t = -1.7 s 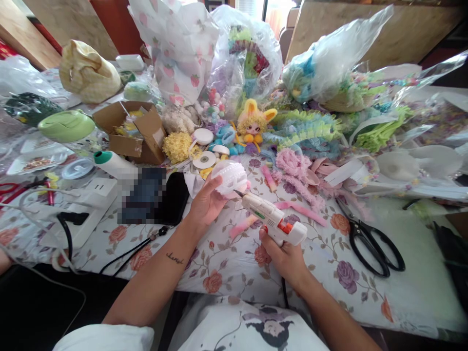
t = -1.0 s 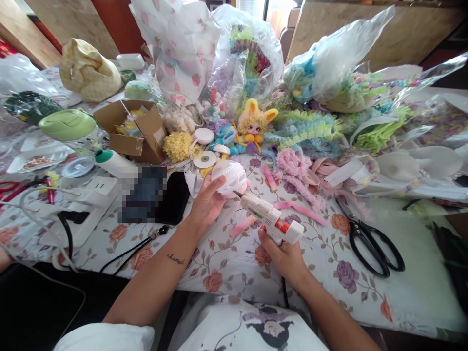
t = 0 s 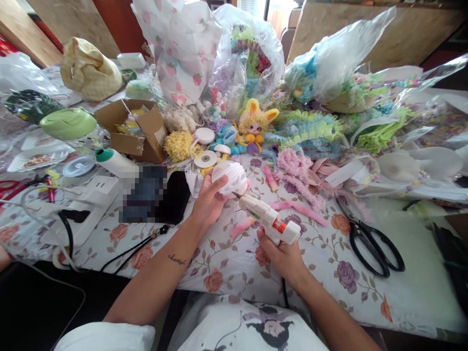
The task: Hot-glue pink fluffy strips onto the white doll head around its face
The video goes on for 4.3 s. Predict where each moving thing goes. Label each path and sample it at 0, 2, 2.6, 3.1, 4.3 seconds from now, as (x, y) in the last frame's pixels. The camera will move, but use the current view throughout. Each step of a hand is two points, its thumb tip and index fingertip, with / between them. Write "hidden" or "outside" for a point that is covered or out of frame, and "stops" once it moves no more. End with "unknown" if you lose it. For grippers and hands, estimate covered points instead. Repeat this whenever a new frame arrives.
white doll head: (232, 179) (211, 167) (175, 156) (214, 172) (240, 235)
white hot glue gun: (271, 219) (450, 240) (448, 247) stops
light pink fluffy strip: (305, 191) (305, 191) (305, 191) (305, 191) (266, 197)
long pink pipe cleaner: (282, 206) (282, 206) (284, 205) (269, 186) (233, 180)
left hand: (228, 175)/(221, 163) (194, 159)/(202, 154) (141, 149)/(165, 143) (197, 161)/(208, 159) (228, 221)/(257, 211)
right hand: (258, 232)/(263, 251) (425, 255)/(427, 262) (258, 218)/(254, 220) (270, 173)/(270, 176) (273, 199)/(279, 197)

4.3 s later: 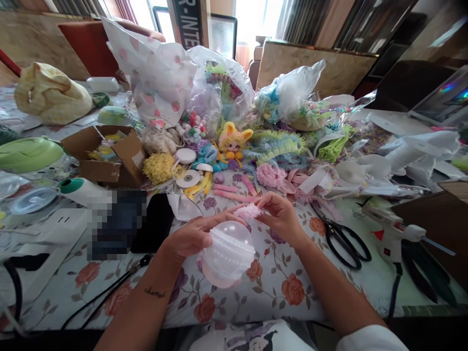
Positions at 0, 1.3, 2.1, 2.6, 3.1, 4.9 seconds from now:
white doll head: (227, 253) (231, 225) (234, 220) (236, 219) (236, 219) hidden
light pink fluffy strip: (249, 211) (211, 220) (218, 216) (223, 212) (227, 210) (230, 196)
left hand: (214, 240)/(242, 226) (226, 213)/(230, 207) (217, 197)/(238, 196) (221, 217)/(234, 194) (224, 225)/(234, 194) unknown
right hand: (255, 212)/(260, 210) (223, 212)/(219, 209) (241, 208)/(240, 207) (244, 201)/(242, 201) (244, 202)/(241, 202) (255, 211)/(250, 204)

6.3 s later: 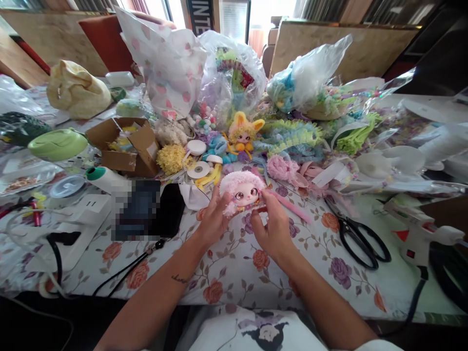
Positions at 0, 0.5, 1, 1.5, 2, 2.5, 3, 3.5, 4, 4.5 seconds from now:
white doll head: (243, 192) (251, 198) (261, 199) (245, 213) (250, 216) (251, 217) (248, 214) (247, 221) stops
light pink fluffy strip: (241, 179) (245, 187) (254, 190) (237, 205) (243, 207) (243, 208) (238, 205) (238, 210) stops
left hand: (228, 190)/(232, 178) (245, 202)/(234, 182) (235, 199)/(243, 185) (223, 200)/(246, 191) (240, 205)/(254, 191) (241, 209)/(259, 195) (219, 207)/(248, 190) (226, 209)/(248, 199) (227, 211)/(247, 198) (233, 197)/(251, 201)
right hand: (255, 210)/(255, 190) (242, 215)/(260, 186) (251, 217)/(271, 182) (242, 233)/(249, 194) (248, 235)/(252, 197) (249, 237)/(251, 199) (245, 236)/(252, 197) (238, 246)/(253, 201) (240, 245)/(256, 202) (244, 241)/(254, 203)

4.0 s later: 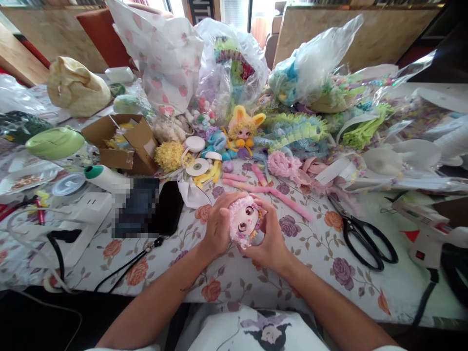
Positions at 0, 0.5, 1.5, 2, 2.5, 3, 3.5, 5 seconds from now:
left hand: (223, 211)/(245, 197) (230, 196)/(249, 199) (244, 230)/(251, 190) (245, 224)/(253, 192) (236, 196)/(255, 196) (237, 197)/(257, 202) (227, 214)/(249, 187) (235, 195)/(246, 191)
right hand: (238, 244)/(254, 201) (242, 240)/(252, 201) (254, 234)/(256, 198) (252, 232)/(257, 198) (248, 235)/(253, 200) (249, 235)/(255, 202) (246, 231)/(257, 198) (246, 228)/(261, 203)

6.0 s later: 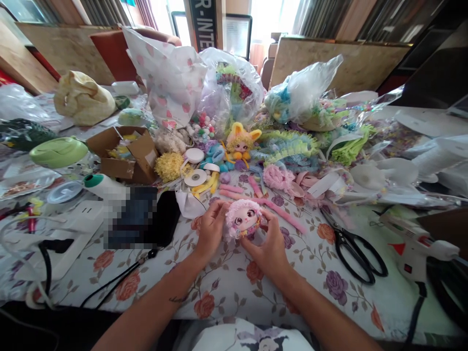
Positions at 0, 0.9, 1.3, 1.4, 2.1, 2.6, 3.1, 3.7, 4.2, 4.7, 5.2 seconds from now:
white doll head: (244, 218) (248, 219) (248, 219) (247, 220) (245, 227) (244, 225) (243, 228) (246, 224) (251, 223) (252, 225) (255, 228)
white hot glue gun: (417, 244) (417, 244) (417, 244) (417, 244) (417, 244) (417, 244) (417, 244) (417, 244) (417, 244) (413, 240) (346, 257)
light pink fluffy strip: (241, 207) (249, 205) (248, 207) (248, 207) (250, 221) (245, 211) (246, 214) (247, 211) (253, 210) (254, 213) (258, 214)
left hand: (227, 204)/(232, 207) (253, 236)/(246, 197) (248, 230)/(244, 201) (249, 230)/(244, 201) (239, 219)/(240, 212) (224, 206)/(234, 208) (236, 212)/(233, 217) (247, 226)/(241, 206) (250, 229)/(252, 212) (255, 235)/(256, 215) (260, 244)/(256, 211)
right hand: (243, 234)/(258, 210) (248, 232)/(254, 200) (248, 231)/(253, 200) (248, 231)/(252, 201) (239, 236)/(249, 209) (241, 240)/(245, 210) (243, 243)/(248, 209) (245, 240)/(251, 208) (403, 251)/(409, 249) (394, 249)/(420, 267) (323, 273)/(316, 266)

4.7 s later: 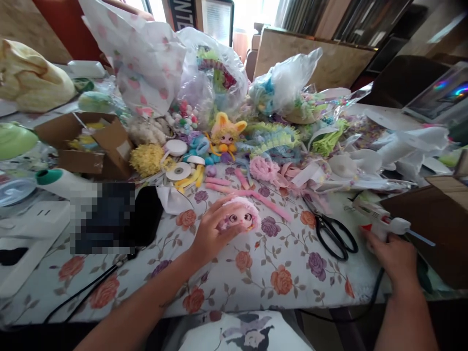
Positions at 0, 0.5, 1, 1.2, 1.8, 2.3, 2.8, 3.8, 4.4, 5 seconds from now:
white doll head: (240, 216) (243, 219) (244, 218) (245, 219) (245, 223) (246, 224) (245, 223) (241, 217) (231, 208) (231, 208)
white hot glue gun: (378, 220) (324, 239) (296, 241) (294, 242) (292, 243) (298, 244) (298, 244) hidden (377, 219) (375, 225)
light pink fluffy strip: (242, 204) (245, 205) (249, 206) (250, 207) (251, 209) (252, 211) (251, 210) (244, 204) (232, 195) (231, 195)
left hand: (243, 225)/(244, 206) (249, 234)/(244, 202) (251, 233)/(248, 204) (250, 232)/(250, 206) (249, 233)/(253, 210) (250, 233)/(253, 210) (249, 233)/(253, 209) (245, 229)/(242, 201) (234, 218)/(223, 189) (238, 220)/(221, 189)
right hand: (363, 229)/(382, 242) (306, 255)/(301, 250) (283, 257)/(291, 268) (283, 256)/(290, 269) (282, 260)/(288, 276) (287, 261)/(292, 277) (286, 261)/(292, 279) unknown

